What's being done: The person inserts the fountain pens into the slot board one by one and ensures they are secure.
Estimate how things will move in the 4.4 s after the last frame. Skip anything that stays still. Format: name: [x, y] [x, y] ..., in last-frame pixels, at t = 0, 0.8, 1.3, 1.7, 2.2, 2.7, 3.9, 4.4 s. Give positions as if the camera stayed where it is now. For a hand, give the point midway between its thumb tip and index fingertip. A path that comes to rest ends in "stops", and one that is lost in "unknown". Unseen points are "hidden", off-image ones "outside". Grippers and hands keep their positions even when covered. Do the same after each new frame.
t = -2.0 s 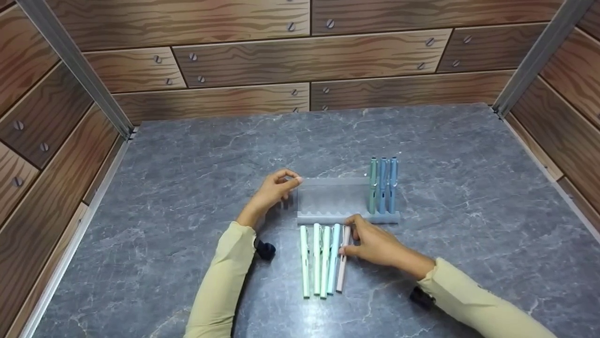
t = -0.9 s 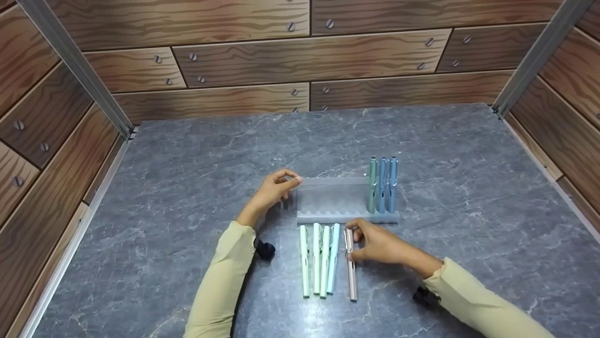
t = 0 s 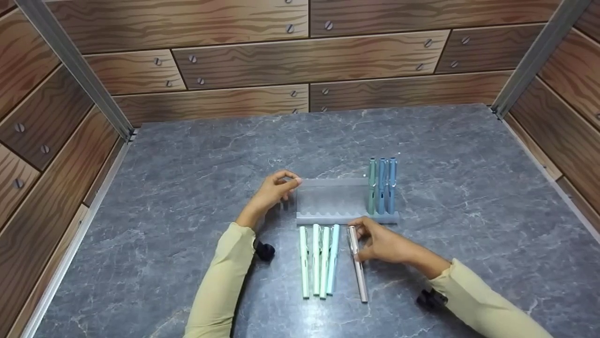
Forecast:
pale pink fountain pen: [358, 264] [367, 236] [372, 215] [371, 205] [370, 192] [368, 189] [366, 192] [364, 193]
right hand: [360, 245] [370, 219] [378, 200] [378, 190] [378, 180] [378, 177] [374, 184] [371, 188]

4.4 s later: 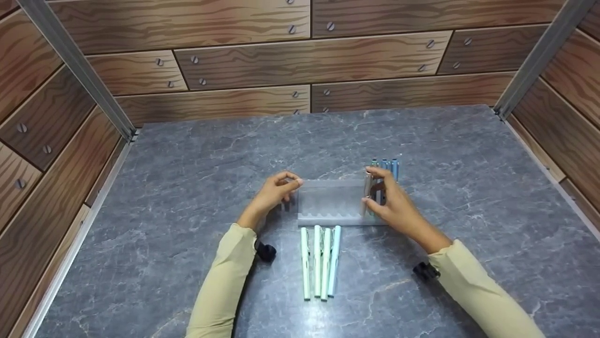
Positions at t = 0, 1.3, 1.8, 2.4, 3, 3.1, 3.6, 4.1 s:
right hand: [372, 189] [371, 180] [374, 183] [367, 199] [354, 221] [352, 224] [344, 235] [342, 239]

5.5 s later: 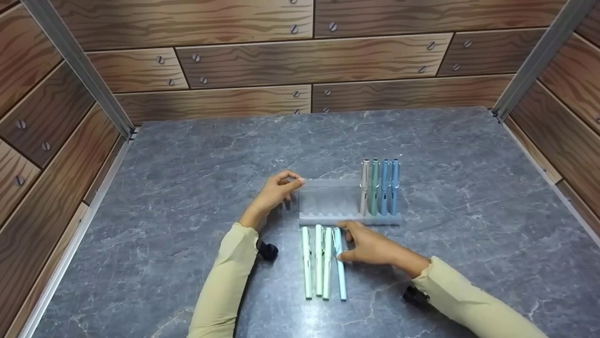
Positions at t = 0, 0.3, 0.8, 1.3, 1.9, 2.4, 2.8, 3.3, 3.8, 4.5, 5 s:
light blue fountain pen: [340, 264] [342, 266] [345, 268] [342, 268] [355, 264] [358, 263] [360, 251] [362, 234] [363, 220] [357, 205] [357, 196]
right hand: [345, 245] [347, 248] [348, 249] [343, 246] [348, 245] [353, 243] [356, 230] [363, 215] [367, 201] [364, 189] [365, 183]

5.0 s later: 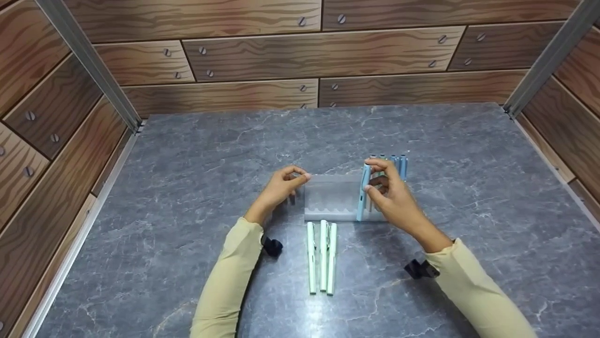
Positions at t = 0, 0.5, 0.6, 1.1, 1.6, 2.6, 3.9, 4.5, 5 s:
right hand: [371, 179] [371, 176] [371, 176] [370, 178] [369, 181] [369, 173] [365, 189] [352, 207] [341, 226]

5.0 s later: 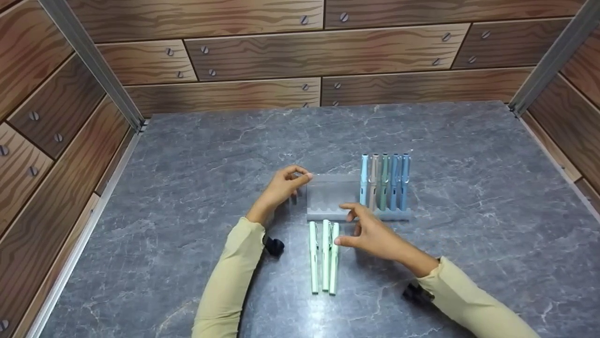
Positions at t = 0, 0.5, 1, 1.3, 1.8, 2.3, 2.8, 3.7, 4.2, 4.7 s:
mint green fountain pen: [334, 258] [334, 258] [334, 258] [334, 258] [334, 258] [336, 260] [337, 261] [345, 259] [344, 254] [345, 245]
right hand: [344, 226] [340, 233] [338, 237] [338, 238] [338, 237] [340, 239] [342, 242] [349, 239] [349, 235] [351, 226]

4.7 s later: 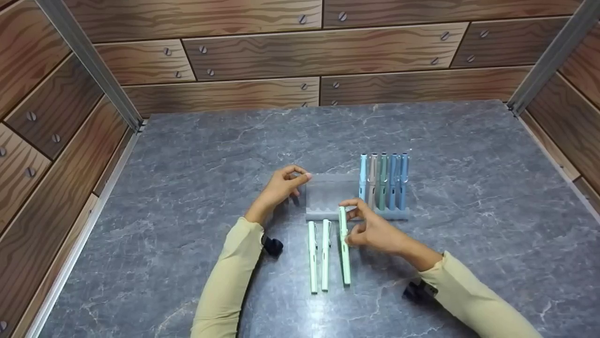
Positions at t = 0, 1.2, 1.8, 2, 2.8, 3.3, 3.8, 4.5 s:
mint green fountain pen: [344, 245] [360, 199] [357, 190] [356, 187] [353, 187] stops
right hand: [350, 225] [368, 187] [366, 181] [365, 179] [363, 179] [360, 182] [358, 179] [361, 172]

